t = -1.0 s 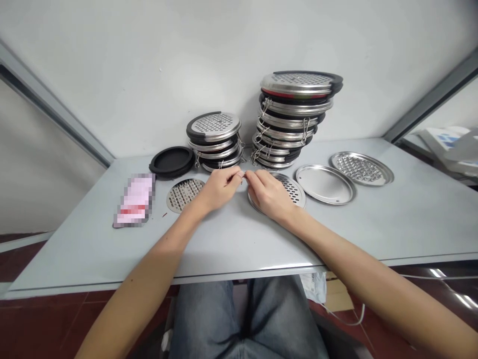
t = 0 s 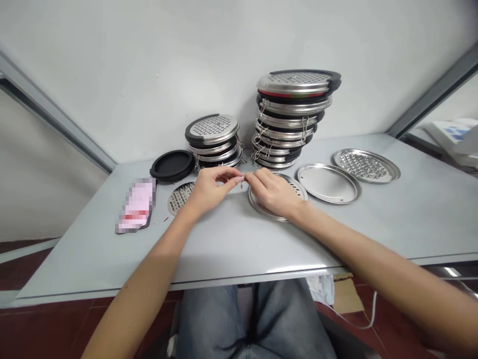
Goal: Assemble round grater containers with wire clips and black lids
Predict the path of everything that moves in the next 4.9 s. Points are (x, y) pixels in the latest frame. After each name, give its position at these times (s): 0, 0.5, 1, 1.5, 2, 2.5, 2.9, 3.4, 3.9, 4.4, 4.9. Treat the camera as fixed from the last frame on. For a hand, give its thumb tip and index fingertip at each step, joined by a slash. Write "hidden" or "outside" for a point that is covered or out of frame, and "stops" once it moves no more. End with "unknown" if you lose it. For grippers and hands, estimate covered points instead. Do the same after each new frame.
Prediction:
small wire clip: (243, 179) (234, 170) (231, 166) (230, 165) (233, 171) (231, 166) (229, 170) (235, 178) (238, 180) (240, 182) (240, 183)
left hand: (243, 178)/(243, 176) (234, 167)/(234, 165) (233, 167)/(232, 165) (232, 164)/(231, 164) (237, 165)/(234, 167) (233, 167)/(231, 170) (229, 165)/(227, 168) (238, 175)/(235, 181) (238, 180)/(237, 187) (243, 181)/(241, 189) (245, 181)/(239, 195)
right hand: (254, 183)/(246, 181) (246, 165)/(245, 172) (241, 165)/(243, 171) (241, 161)/(241, 170) (244, 166)/(243, 171) (246, 169)/(235, 165) (234, 180)/(243, 178) (240, 181)/(248, 187) (245, 182)/(253, 192) (247, 183)/(253, 191) (245, 184)/(254, 195)

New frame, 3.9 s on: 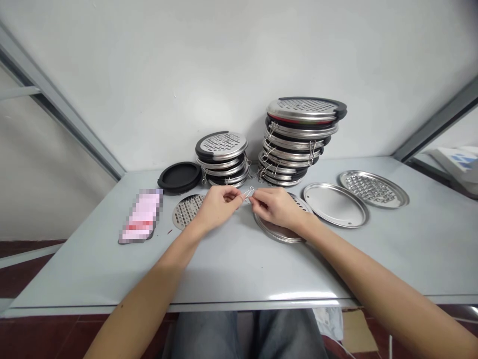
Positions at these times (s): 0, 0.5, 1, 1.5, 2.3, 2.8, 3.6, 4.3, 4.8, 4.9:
small wire clip: (246, 196) (248, 199) (249, 200) (249, 200) (245, 204) (243, 200) (256, 219) (249, 205) stops
small wire clip: (251, 192) (253, 195) (253, 196) (253, 196) (269, 188) (265, 190) (271, 179) (265, 198) (278, 186) (279, 188)
left hand: (246, 197)/(245, 204) (251, 199)/(248, 206) (253, 199)/(247, 213) (254, 201)/(246, 215) (248, 210)/(247, 215) (247, 204)/(247, 209) (253, 221)/(254, 227) (247, 209)/(251, 215) stops
right hand: (252, 199)/(261, 210) (254, 200)/(260, 208) (252, 201)/(261, 213) (254, 199)/(264, 213) (277, 185)/(270, 194) (269, 190)/(263, 193) (280, 177)/(275, 174) (270, 192)/(268, 196) (284, 187)/(278, 187) (285, 191)/(278, 192)

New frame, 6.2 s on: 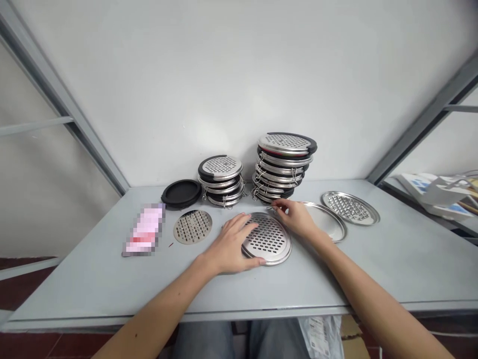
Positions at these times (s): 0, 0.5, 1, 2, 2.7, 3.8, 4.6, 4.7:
round perforated steel lid: (264, 238) (258, 238) (249, 241) (242, 234) (242, 236) (243, 238) (249, 237) (250, 234)
left hand: (263, 264)/(260, 225) (250, 272)/(253, 229) (250, 281)/(255, 228) (246, 261)/(245, 215) (250, 269)/(251, 224) (224, 228)/(224, 215) (180, 201)/(187, 200) (183, 203)/(186, 201)
right hand: (276, 207)/(271, 206) (266, 216)/(262, 214) (270, 216)/(265, 214) (254, 257)/(245, 230) (257, 261)/(248, 232) stops

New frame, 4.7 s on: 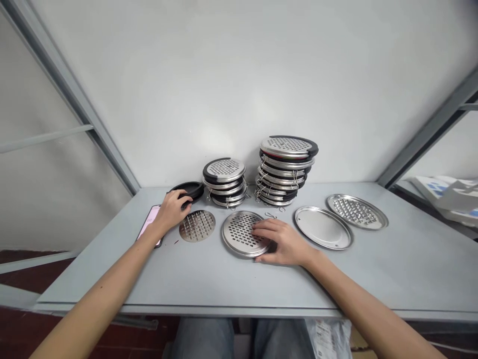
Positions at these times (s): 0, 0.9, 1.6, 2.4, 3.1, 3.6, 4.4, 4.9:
black lid with wire clip: hidden hidden hidden (180, 182) (266, 237) (267, 230) (264, 232) (262, 230)
black plastic lid: (187, 192) (187, 189) (182, 189) (172, 179) (266, 227) (166, 176) (191, 195) (190, 195)
left hand: (188, 203)/(192, 201) (185, 196)/(194, 186) (190, 200)/(196, 193) (172, 191)/(174, 190) (259, 247)/(275, 247) (151, 193)/(149, 171) (184, 199)/(184, 194) (185, 194)/(187, 188)
right hand: (258, 263)/(251, 234) (258, 261)/(251, 234) (258, 261)/(250, 234) (259, 251)/(252, 231) (281, 207)/(265, 203) (280, 208)/(269, 203) stops

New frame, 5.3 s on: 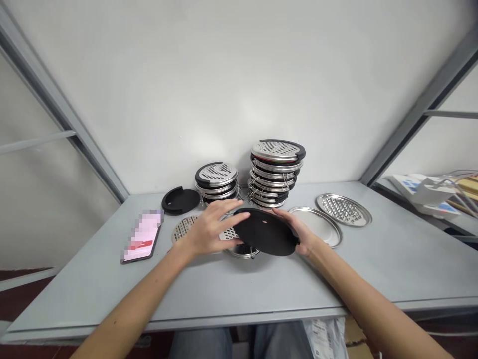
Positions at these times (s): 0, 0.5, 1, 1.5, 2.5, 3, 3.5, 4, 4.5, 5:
black lid with wire clip: (264, 231) (241, 222) (236, 241) (233, 232) (231, 234) stops
left hand: (236, 234)/(246, 218) (229, 210)/(226, 223) (231, 214)/(230, 207) (247, 264)/(238, 217) (234, 261)/(239, 224) (235, 264)/(240, 226) (238, 268)/(241, 229) (238, 269)/(242, 230) stops
right hand: (271, 209)/(259, 211) (283, 203)/(264, 205) (250, 224)/(246, 212) (254, 221)/(250, 212) (258, 226)/(253, 224) (259, 226)/(252, 225) (262, 229)/(253, 229) (262, 229)/(254, 228) (262, 232)/(254, 228) (260, 230)/(259, 233)

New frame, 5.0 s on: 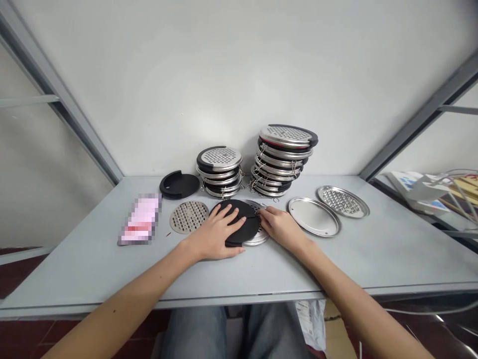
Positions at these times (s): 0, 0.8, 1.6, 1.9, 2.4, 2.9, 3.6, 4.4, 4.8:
black lid with wire clip: (235, 222) (237, 223) (237, 225) (236, 227) (236, 226) (237, 228) (236, 230) stops
left hand: (243, 252)/(246, 219) (247, 253)/(249, 221) (252, 252)/(253, 228) (255, 253)/(254, 232) (252, 251)/(252, 228) (253, 255)/(254, 231) (257, 258)/(255, 237) (257, 258)/(257, 240) (257, 260)/(257, 242)
right hand: (262, 217)/(260, 220) (266, 214)/(257, 214) (265, 217)/(261, 220) (263, 217)/(262, 220) (266, 216)/(263, 220) (266, 218)/(262, 224) (265, 220)/(267, 227) (262, 219)/(265, 229) (262, 222)/(270, 236)

